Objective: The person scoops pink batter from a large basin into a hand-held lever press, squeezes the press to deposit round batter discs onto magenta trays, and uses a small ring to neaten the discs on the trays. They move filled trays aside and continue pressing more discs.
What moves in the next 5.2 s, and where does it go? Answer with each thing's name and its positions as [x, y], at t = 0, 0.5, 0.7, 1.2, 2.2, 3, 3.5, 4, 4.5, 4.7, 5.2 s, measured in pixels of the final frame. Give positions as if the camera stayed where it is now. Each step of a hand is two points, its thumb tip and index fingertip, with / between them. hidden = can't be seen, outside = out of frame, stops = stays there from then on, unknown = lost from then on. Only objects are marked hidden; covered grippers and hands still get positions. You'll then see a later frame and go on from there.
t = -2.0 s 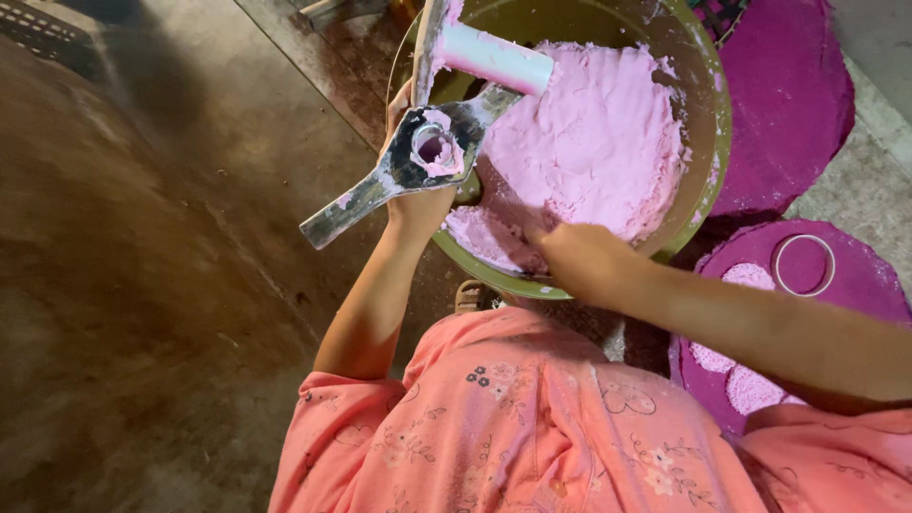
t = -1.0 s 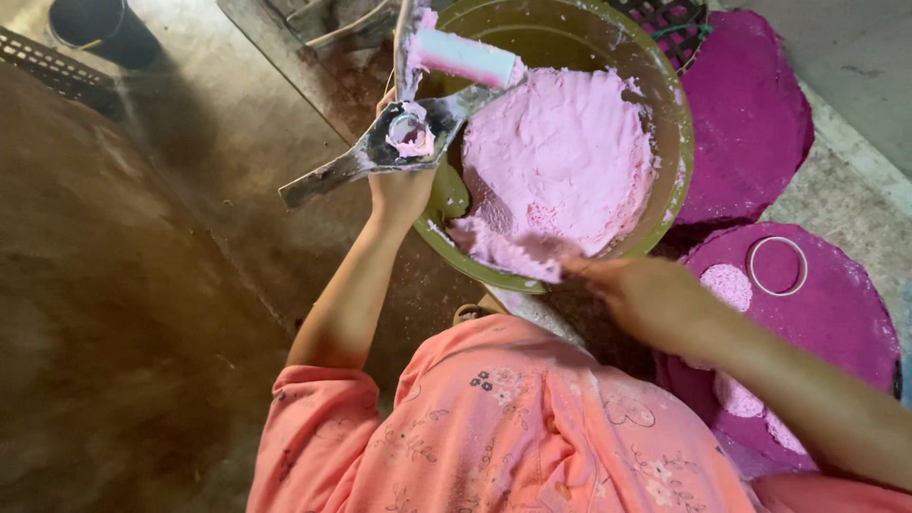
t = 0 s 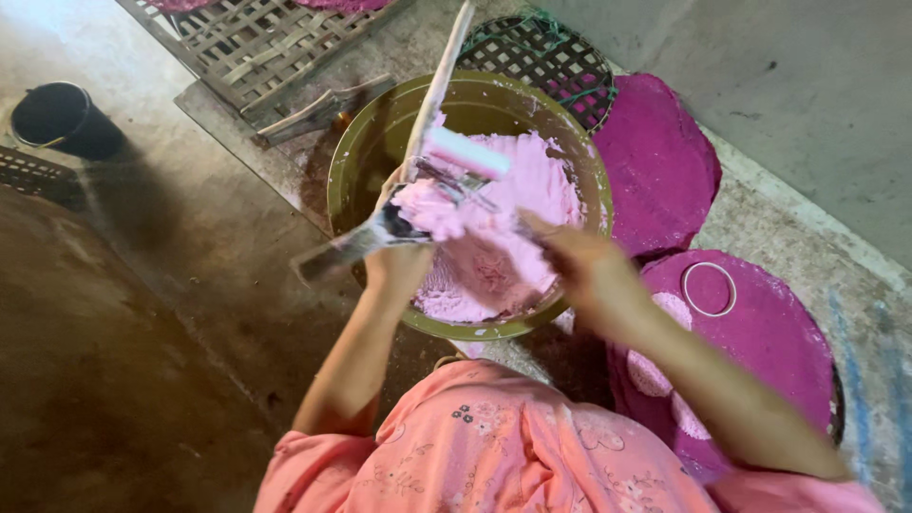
hand-held batter press with brass nozzle: [410, 202] [428, 188] [421, 195] [455, 242] [448, 214] [462, 233] [422, 203] [421, 181] [454, 227] [537, 295] [601, 414]
flat metal scooping knife: [510, 225] [502, 241] [524, 252] [514, 261] [537, 182] [495, 244] [500, 207] [481, 232] [455, 288] stops
left hand: [436, 216]/[419, 175] [446, 215]/[428, 171] [443, 205]/[422, 163] [476, 258]/[476, 239] [450, 221]/[438, 188] [462, 246]/[476, 214] [437, 201]/[427, 188] [439, 195]/[425, 155] [440, 276]/[457, 243] [512, 346]/[526, 307] [600, 445]/[613, 397]
right hand: [553, 269]/[519, 218] [530, 266]/[512, 232] [546, 266]/[530, 247] [566, 279]/[565, 271] [613, 216]/[590, 207] [558, 269]/[558, 259] [519, 255]/[500, 197] [512, 258]/[498, 226] [558, 205]/[538, 135] [667, 229]/[673, 130] [641, 468]/[666, 430]

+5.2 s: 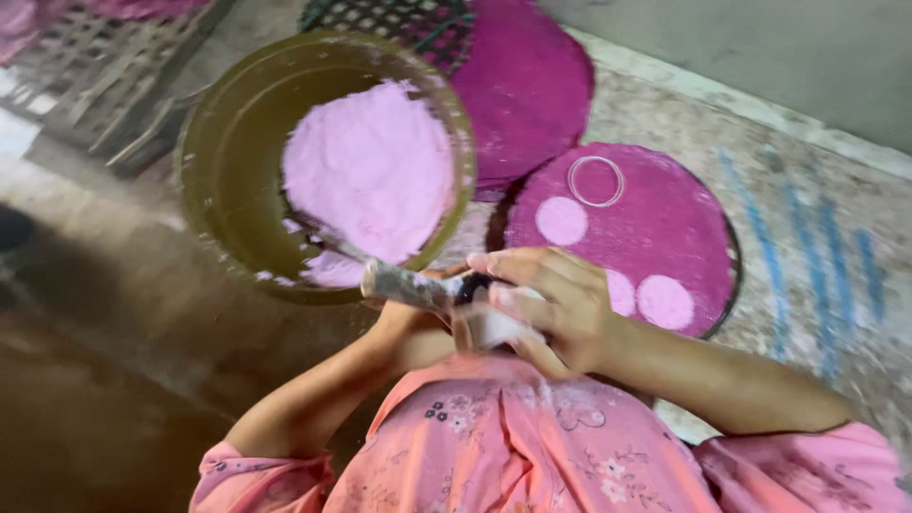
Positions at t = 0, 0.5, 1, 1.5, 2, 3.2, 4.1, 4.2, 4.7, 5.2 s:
hand-held batter press with brass nozzle: [473, 302] [667, 287] [802, 319] [757, 271] [622, 302] [610, 211] [612, 204] [600, 211] [750, 266] [817, 300]
small white ring: [596, 181] [596, 181] [596, 181] [596, 181] [596, 181] [596, 181] [596, 181] [596, 181] [572, 255] [573, 254]
round tray with magenta cloth: [621, 245] [621, 245] [622, 257] [640, 259] stops
left hand: [498, 334]/[500, 289] [579, 236]/[590, 192] [531, 228]/[524, 210] [560, 312]/[561, 273] [523, 181]/[599, 161] [519, 131]/[534, 140] [530, 124]/[550, 131] [521, 121]/[554, 124] [548, 290]/[565, 242] [560, 290]/[573, 213]
right hand: [504, 333]/[493, 287] [700, 395]/[655, 333] [769, 404]/[746, 344] [752, 366]/[724, 306] [704, 328]/[638, 345] [658, 239]/[642, 258] [655, 240]/[642, 254] [649, 250]/[630, 257] [771, 338]/[723, 286] [833, 379]/[775, 313]

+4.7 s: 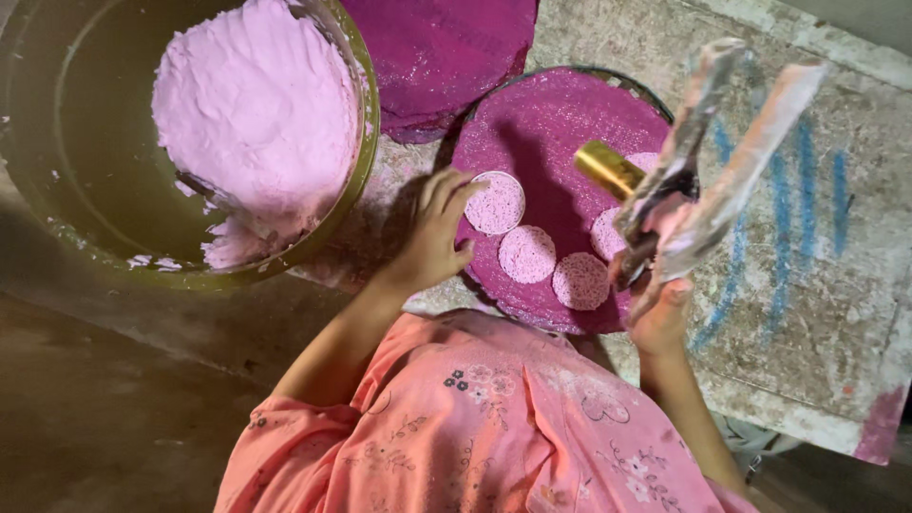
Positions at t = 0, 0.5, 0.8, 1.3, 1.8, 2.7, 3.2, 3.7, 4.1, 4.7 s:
hand-held batter press with brass nozzle: [677, 211] [744, 246] [760, 260] [698, 227] [593, 181] [580, 178] [600, 170] [623, 164] [700, 204] [748, 240]
small white ring: [493, 202] [497, 201] [550, 191] [568, 218] stops
left hand: [472, 240]/[485, 187] [486, 239]/[495, 151] [532, 232]/[556, 135] [567, 203]/[590, 140] [470, 77]/[507, 111] [476, 78]/[501, 110] [499, 66]/[521, 96] [539, 132]/[557, 147] [542, 238]/[537, 219] [536, 232]/[527, 226]
right hand: [686, 295]/[651, 231] [745, 333]/[705, 257] [764, 343]/[723, 264] [729, 302]/[667, 278] [648, 212]/[643, 245] [621, 207]/[623, 225] [640, 199]/[643, 216] [670, 202]/[659, 228] [717, 262]/[670, 262] [747, 306]/[689, 293]

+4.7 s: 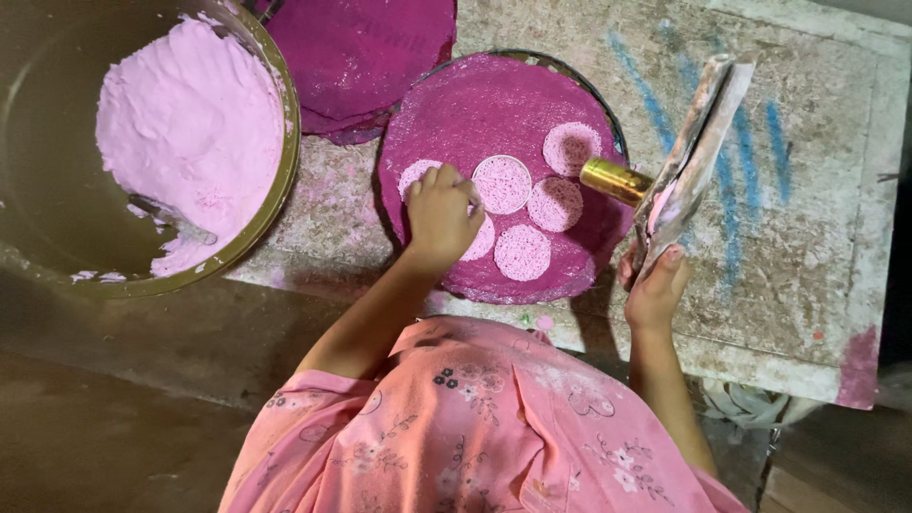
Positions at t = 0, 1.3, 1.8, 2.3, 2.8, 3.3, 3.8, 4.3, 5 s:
hand-held batter press with brass nozzle: [677, 185] [702, 205] [706, 202] [449, 331] [248, 240] [44, 164] [46, 187] [8, 186] [118, 167]
small white ring: [500, 184] [502, 185] [469, 109] [437, 82] stops
flat metal scooping knife: [174, 218] [174, 218] [174, 218] [174, 218] [174, 218] [174, 218] [169, 172] [199, 219] [97, 168]
left hand: [480, 209]/[471, 203] [509, 219]/[494, 136] [500, 160]/[463, 63] [452, 361]/[492, 270] [223, 279]/[243, 268] [108, 200]/[95, 185] [89, 187]/[40, 173] [58, 188]/outside [149, 187]/[113, 142]
right hand: [683, 248]/[635, 248] [702, 268]/[651, 264] [689, 265]/[651, 252] [516, 323]/[520, 252] [393, 249]/[387, 227] [139, 96]/[71, 46] [199, 159]/[197, 146] [272, 213]/[226, 210] [160, 165]/[155, 155]

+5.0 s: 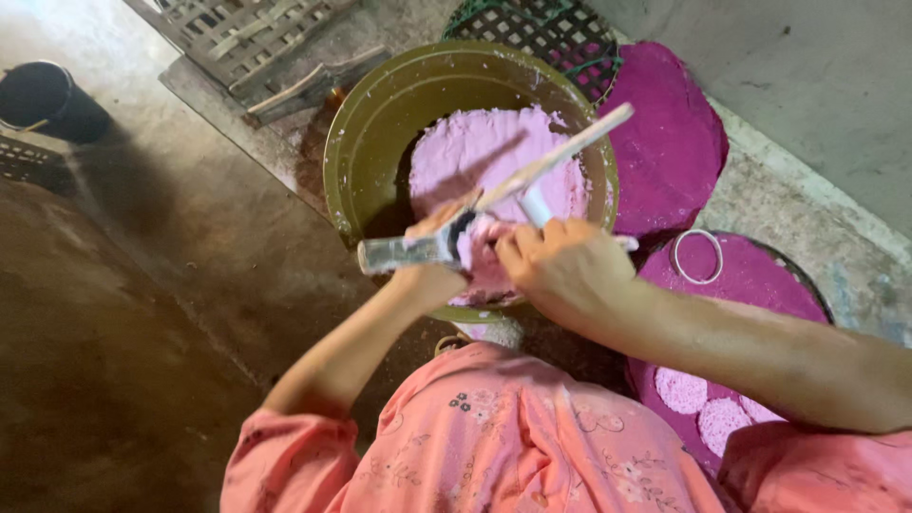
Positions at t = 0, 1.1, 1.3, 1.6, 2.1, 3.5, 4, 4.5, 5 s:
hand-held batter press with brass nozzle: [477, 228] [474, 228] [437, 215] [458, 209] [412, 160] [533, 343] [688, 337] outside outside
small white ring: [697, 256] [697, 256] [697, 256] [697, 256] [697, 256] [697, 256] [697, 256] [697, 256] [643, 306]
flat metal scooping knife: [502, 239] [499, 243] [516, 219] [495, 228] [476, 227] [433, 253] stops
round tray with magenta cloth: [730, 342] [730, 342] [730, 342] [730, 342] [730, 342] [730, 342] [730, 342] [700, 356] [748, 357]
left hand: [488, 252]/[489, 211] [487, 247]/[487, 199] [458, 224]/[459, 188] [477, 219]/[467, 181] [425, 170]/[403, 127] [518, 339]/[520, 303] [642, 345]/[664, 292] [619, 289]/[627, 266] [631, 291]/[625, 283]
right hand: [538, 255]/[533, 244] [538, 253]/[532, 237] [604, 245]/[592, 231] [547, 239]/[536, 222] [523, 256]/[507, 231] [574, 376]/[572, 374] [741, 473]/[680, 395] outside/[852, 460] outside/[830, 446]

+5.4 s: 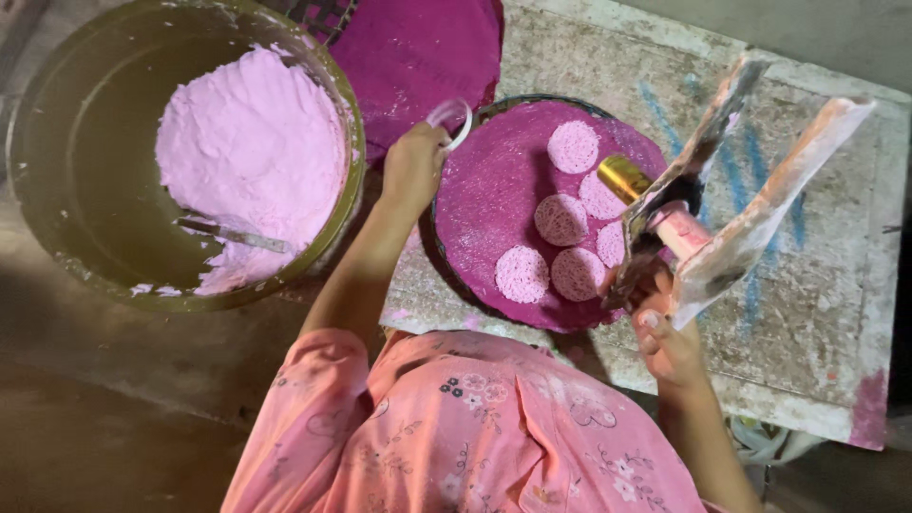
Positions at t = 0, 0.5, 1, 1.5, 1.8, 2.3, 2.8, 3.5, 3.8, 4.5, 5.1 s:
hand-held batter press with brass nozzle: [684, 231] [690, 242] [537, 262] [486, 193] [512, 199] [484, 195] [501, 189] [636, 169] [688, 191] [565, 190] [531, 162]
small white ring: [449, 125] [483, 229] [463, 215] [463, 215] [463, 215] [463, 215] [463, 215] [480, 230] [498, 196] [510, 191] [510, 191]
left hand: [444, 136]/[444, 130] [470, 264]/[479, 255] [416, 154]/[481, 116] [371, 117]/[388, 116] [409, 125]/[424, 129] [382, 109]/[396, 118] [399, 104]/[417, 111] [482, 270]/[490, 183] [494, 236]/[499, 155] [444, 71]/[515, 77] [421, 90]/[452, 113]
right hand: [646, 320]/[634, 263] [651, 327]/[636, 277] [609, 272]/[569, 307] [546, 214]/[559, 261] [557, 215]/[562, 252] [530, 217]/[535, 248] [546, 209]/[548, 240] [685, 242]/[626, 213] [736, 255]/[668, 217] [622, 213]/[599, 254] [572, 171]/[591, 217]

